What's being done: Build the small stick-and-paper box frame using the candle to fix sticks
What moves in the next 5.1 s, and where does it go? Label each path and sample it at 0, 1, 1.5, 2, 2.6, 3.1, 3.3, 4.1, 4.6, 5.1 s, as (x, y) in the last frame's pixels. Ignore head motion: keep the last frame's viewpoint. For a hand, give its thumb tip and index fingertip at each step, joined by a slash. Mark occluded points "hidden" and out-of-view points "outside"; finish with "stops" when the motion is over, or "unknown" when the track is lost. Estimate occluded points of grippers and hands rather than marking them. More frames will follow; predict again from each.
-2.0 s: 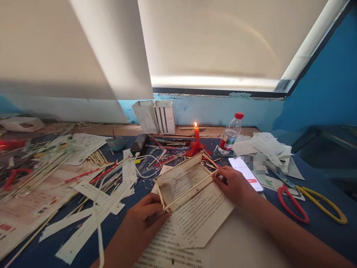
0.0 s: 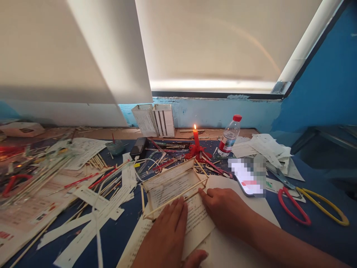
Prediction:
left hand: (198, 252)/(186, 209) outside/(182, 214) outside/(180, 216) (183, 259)/(183, 216) (179, 258)/(185, 216) (178, 254)/(184, 215) (178, 258)/(185, 216) (199, 256)/(185, 210) (196, 238)/(185, 208) (190, 244)/(183, 211)
right hand: (210, 202)/(200, 194) (210, 202)/(198, 190) (202, 209)/(189, 199) (203, 201)/(193, 197) (202, 213)/(188, 202) (205, 211)/(189, 199) (207, 207)/(195, 200) (210, 200)/(206, 201) (223, 197)/(221, 201) (194, 205)/(196, 209)

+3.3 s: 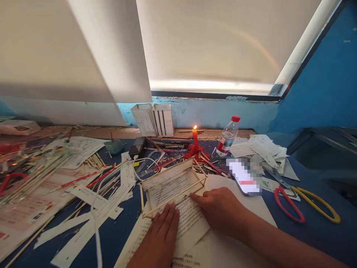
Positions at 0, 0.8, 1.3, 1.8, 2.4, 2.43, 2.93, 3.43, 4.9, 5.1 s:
left hand: (176, 256)/(183, 214) (197, 254)/(184, 209) (195, 236)/(183, 207) (188, 242)/(182, 210) (191, 248)/(175, 214) (193, 246)/(177, 213) (195, 228)/(181, 204) (190, 215)/(187, 194) unknown
right hand: (205, 206)/(193, 199) (209, 198)/(204, 199) (221, 196)/(219, 199) (192, 204)/(195, 208) (195, 206)/(194, 210) (195, 206)/(194, 209) (196, 199)/(192, 202) (196, 202)/(195, 205) (215, 163)/(214, 161) (214, 169)/(210, 163)

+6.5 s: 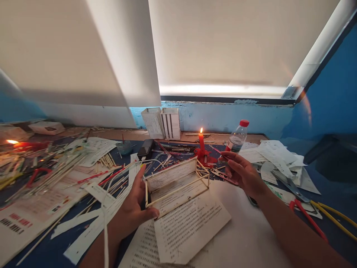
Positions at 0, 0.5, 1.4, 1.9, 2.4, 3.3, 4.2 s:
thin dark red craft tool: (224, 155) (235, 160) (206, 189) (182, 205) (181, 204) (184, 202) (194, 195)
left hand: (156, 206)/(145, 167) (159, 203)/(148, 167) (159, 210)/(144, 173) (159, 211)/(144, 172) (159, 212)/(145, 172) (161, 211)/(150, 173) (161, 210)/(150, 173)
right hand: (227, 161)/(222, 156) (234, 157)/(232, 163) (201, 195)/(193, 196) (180, 210)/(171, 210) (178, 210)/(170, 209) (180, 208)/(174, 210) (193, 199)/(187, 201)

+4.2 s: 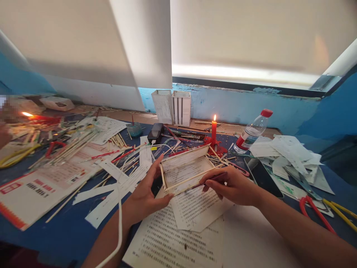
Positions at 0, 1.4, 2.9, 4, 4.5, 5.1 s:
thin dark red craft tool: (208, 181) (223, 172) (227, 172) (222, 175) (222, 176) (230, 170)
right hand: (206, 184)/(200, 186) (223, 173)/(217, 175) (229, 172)/(221, 173) (224, 177)/(215, 178) (222, 176)/(215, 179) (231, 170)/(224, 172)

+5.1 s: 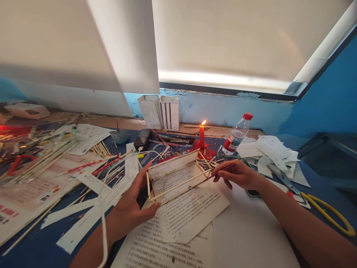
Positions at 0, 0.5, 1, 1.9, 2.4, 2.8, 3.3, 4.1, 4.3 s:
stick box frame with attached printed paper: (176, 177) (176, 177) (175, 176) (173, 172) (173, 172) (173, 172) (173, 171) stops
thin dark red craft tool: (217, 173) (229, 167) (232, 169) (222, 170) (220, 169) (218, 171) (217, 171) (215, 174) (215, 174)
left hand: (160, 198)/(151, 163) (160, 197)/(151, 163) (156, 194)/(149, 166) (154, 193)/(145, 167) (154, 194)/(142, 167) (154, 195)/(144, 167) (154, 195)/(143, 167) (154, 196)/(140, 167) (153, 196)/(140, 167)
right hand: (218, 173)/(212, 176) (228, 167)/(223, 170) (229, 168)/(225, 168) (211, 174)/(213, 173) (207, 170)/(211, 174) (208, 172)/(210, 176) (206, 175)/(207, 177) (198, 178)/(200, 177) (197, 178)/(198, 177)

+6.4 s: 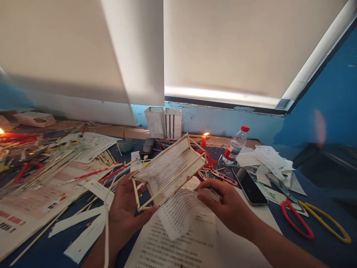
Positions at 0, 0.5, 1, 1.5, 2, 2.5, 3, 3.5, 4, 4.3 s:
stick box frame with attached printed paper: (170, 170) (167, 168) (167, 168) (180, 183) stops
thin dark red craft tool: (212, 194) (213, 213) (216, 216) (260, 182) (196, 205) (190, 201) (193, 201) (199, 198) (200, 196) (200, 200)
left hand: (154, 201)/(137, 173) (155, 199)/(136, 173) (152, 199)/(137, 175) (165, 209)/(155, 178) (168, 210)/(160, 177) stops
right hand: (199, 193)/(198, 194) (203, 224)/(201, 221) (208, 231)/(202, 223) (261, 182)/(246, 182) (197, 211)/(189, 209) (190, 208)/(183, 207) (193, 207)/(186, 207) (199, 204)/(192, 204) (200, 203)/(193, 202) (202, 205)/(194, 204)

